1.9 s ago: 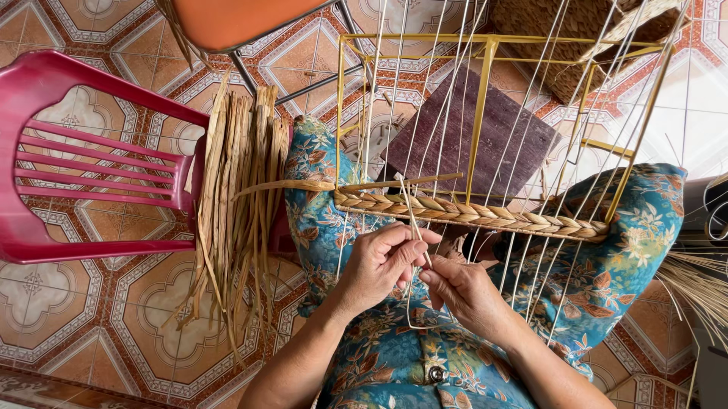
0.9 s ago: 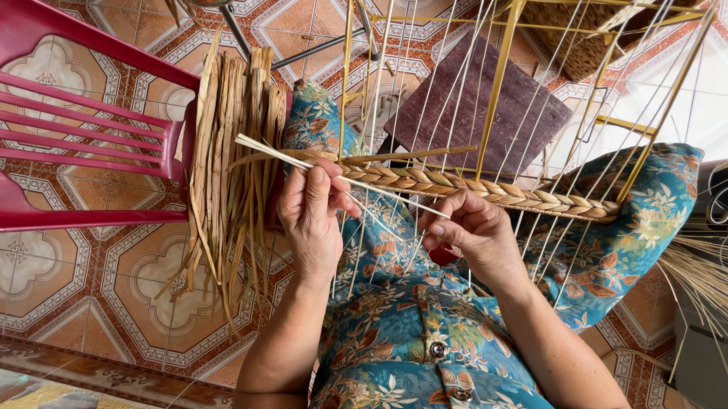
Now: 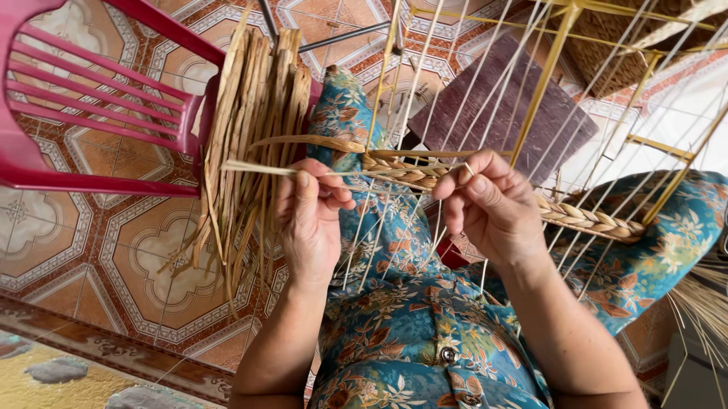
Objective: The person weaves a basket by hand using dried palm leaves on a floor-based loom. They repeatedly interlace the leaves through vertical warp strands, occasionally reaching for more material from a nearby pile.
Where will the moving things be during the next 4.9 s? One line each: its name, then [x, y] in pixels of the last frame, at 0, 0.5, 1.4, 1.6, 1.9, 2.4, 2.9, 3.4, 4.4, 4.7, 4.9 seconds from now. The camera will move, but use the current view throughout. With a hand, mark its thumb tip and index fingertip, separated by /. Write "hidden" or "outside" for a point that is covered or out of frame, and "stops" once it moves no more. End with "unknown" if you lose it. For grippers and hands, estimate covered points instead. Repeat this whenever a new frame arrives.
thin white folded cord: [336, 174] [270, 138] hidden hidden hidden hidden hidden hidden hidden hidden hidden
short dried leaf strip: [307, 140] [307, 140] [301, 150] [309, 131] [302, 135] [367, 171] [440, 211] [435, 209] [435, 211] [435, 205] [429, 201]
left hand: [301, 176]/[321, 169] [340, 251]/[352, 246] [364, 167]/[362, 172] [366, 157]/[370, 164] [363, 162]/[364, 172] [374, 173]/[377, 164] [390, 171]/[392, 160] [385, 157]/[382, 153] [398, 163]/[408, 157] [390, 150]/[394, 158] [391, 151]/[391, 156]
right hand: [475, 173]/[465, 171] [354, 155]/[339, 157] [367, 154]/[373, 147] [369, 153]/[368, 143] [374, 153]/[369, 144] [388, 141]/[384, 133] [433, 176]/[437, 163] [426, 169]/[419, 167] [438, 185]/[452, 178] [444, 183]/[456, 180] [425, 171]/[444, 177]

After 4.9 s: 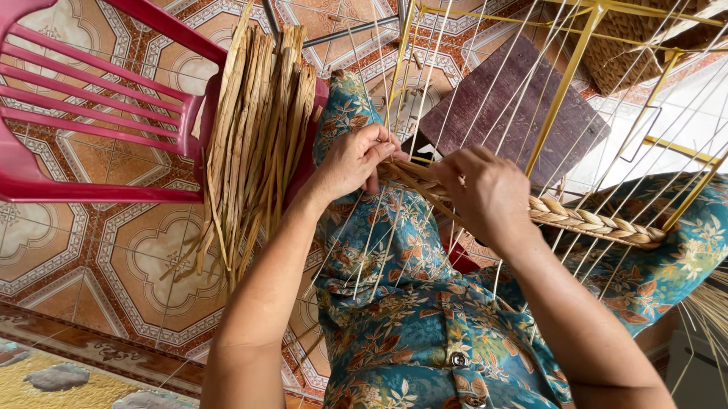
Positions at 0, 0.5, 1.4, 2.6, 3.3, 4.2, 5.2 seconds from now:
yellow wire basket frame with white warp and woven band: [546, 125] [541, 124] [545, 126] [555, 122] [550, 116] [555, 118] [548, 106]
short dried leaf strip: [432, 199] [432, 211] [431, 235] hidden hidden hidden [484, 197]
left hand: [393, 145]/[393, 150] [392, 167]/[399, 165] [403, 161]/[406, 163] [423, 160]/[426, 160] [429, 163]/[435, 161] [437, 160]/[438, 160] [330, 132]/[338, 126]
right hand: [428, 168]/[448, 174] [399, 171]/[413, 177] [405, 155]/[405, 151] [448, 160]/[447, 135] [475, 183]/[487, 177] [467, 159]/[464, 151] [511, 191]/[503, 177]

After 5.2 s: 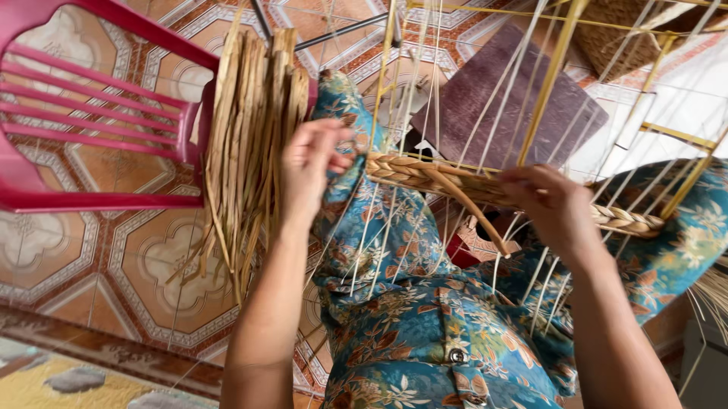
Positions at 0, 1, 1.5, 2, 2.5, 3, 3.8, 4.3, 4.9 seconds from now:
yellow wire basket frame with white warp and woven band: [535, 116] [535, 116] [535, 116] [539, 107] [538, 108] [540, 110] [549, 109] [551, 107] [564, 103]
long dried leaf strip: hidden [355, 106] [579, 217] [596, 213] [611, 210] [614, 210] [625, 296] [529, 228] [662, 254]
left hand: [329, 133]/[337, 127] [306, 188]/[318, 183] [422, 236]/[428, 224] [434, 154]/[432, 143] [433, 172]/[431, 160] [437, 154]/[435, 149] [441, 151]/[443, 153] [455, 149]/[459, 153] [476, 167]/[478, 160]
right hand: [509, 190]/[501, 177] [549, 177]/[541, 153] outside/[723, 168] unknown

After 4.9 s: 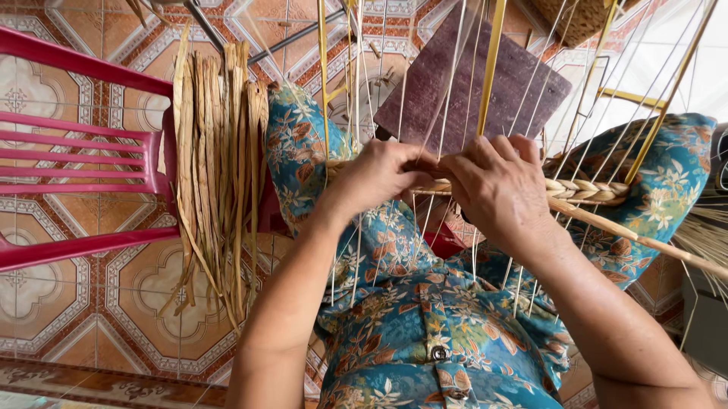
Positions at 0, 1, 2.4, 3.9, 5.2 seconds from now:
yellow wire basket frame with white warp and woven band: [483, 102] [485, 105] [488, 106] [475, 106] [457, 100]
long dried leaf strip: [620, 231] [509, 69] [642, 255] [497, 231] [483, 234]
left hand: [431, 171]/[433, 164] [434, 161]/[431, 163] [446, 168]/[446, 165] [450, 170]/[457, 165] [208, 174]/[218, 172]
right hand: [448, 176]/[451, 166] [465, 139]/[459, 125] [480, 156]/[476, 139] [465, 175]/[479, 164] [535, 169]/[530, 151]

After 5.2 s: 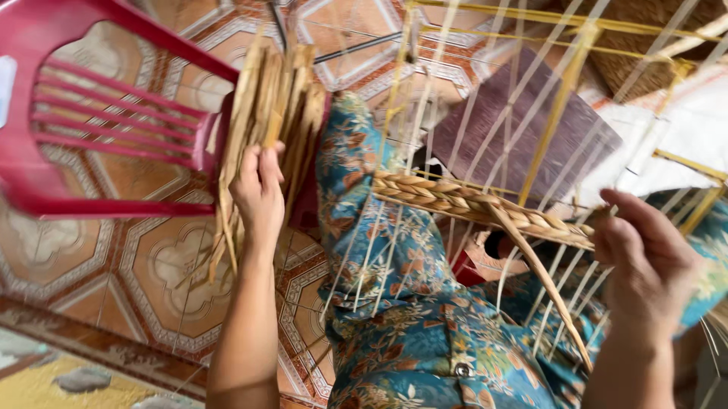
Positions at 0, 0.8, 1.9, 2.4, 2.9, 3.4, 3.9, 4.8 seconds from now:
yellow wire basket frame with white warp and woven band: [540, 136] [549, 135] [546, 135] [548, 138] [549, 137] [543, 133] [546, 135] [557, 135]
long dried leaf strip: [540, 273] [577, 306] [570, 326] [620, 308] [666, 350] [583, 286] stops
long dried leaf strip: [273, 119] [707, 356] [651, 259] [569, 213] [630, 131] [574, 99] [587, 138] [645, 216]
left hand: [272, 157]/[280, 157] [494, 191]/[491, 180] [494, 195]/[492, 189] [511, 200]/[511, 192] [508, 196]/[501, 193] [511, 185]/[511, 186] [503, 168]/[513, 161] [524, 198]/[539, 199]
right hand: [611, 220]/[608, 201] [682, 291]/[692, 285] [509, 202]/[526, 195] [590, 223]/[593, 207] [524, 226]/[525, 227] [543, 169]/[548, 152] [589, 211]/[584, 202] [631, 269]/[631, 260]

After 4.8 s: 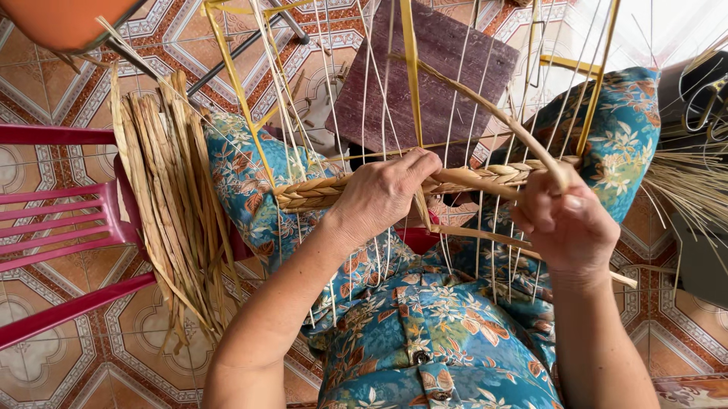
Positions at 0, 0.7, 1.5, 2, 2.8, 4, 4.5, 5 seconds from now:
yellow wire basket frame with white warp and woven band: [415, 102] [405, 105] [405, 106] [402, 111] [405, 100] [405, 108] [401, 101] [404, 113]
long dried leaf strip: [500, 239] [471, 235] [511, 84] [557, 231] [528, 234] [646, 236] [662, 238] [684, 190]
long dried leaf strip: [535, 148] [577, 184] [627, 233] [546, 95] [669, 225] [643, 146] [658, 192] [669, 215]
left hand: [417, 171]/[429, 167] [410, 187]/[420, 178] [418, 177]/[425, 169] [421, 177]/[424, 172] [434, 155]/[443, 158] [452, 163]/[446, 165] [425, 151]/[432, 140] [467, 168]/[465, 165]
right hand: [539, 204]/[537, 194] [494, 248]/[488, 229] [440, 176]/[444, 158] [474, 131]/[468, 135] [511, 185]/[521, 179] [477, 167]/[475, 154] [513, 175]/[531, 166] [510, 180]/[504, 168]

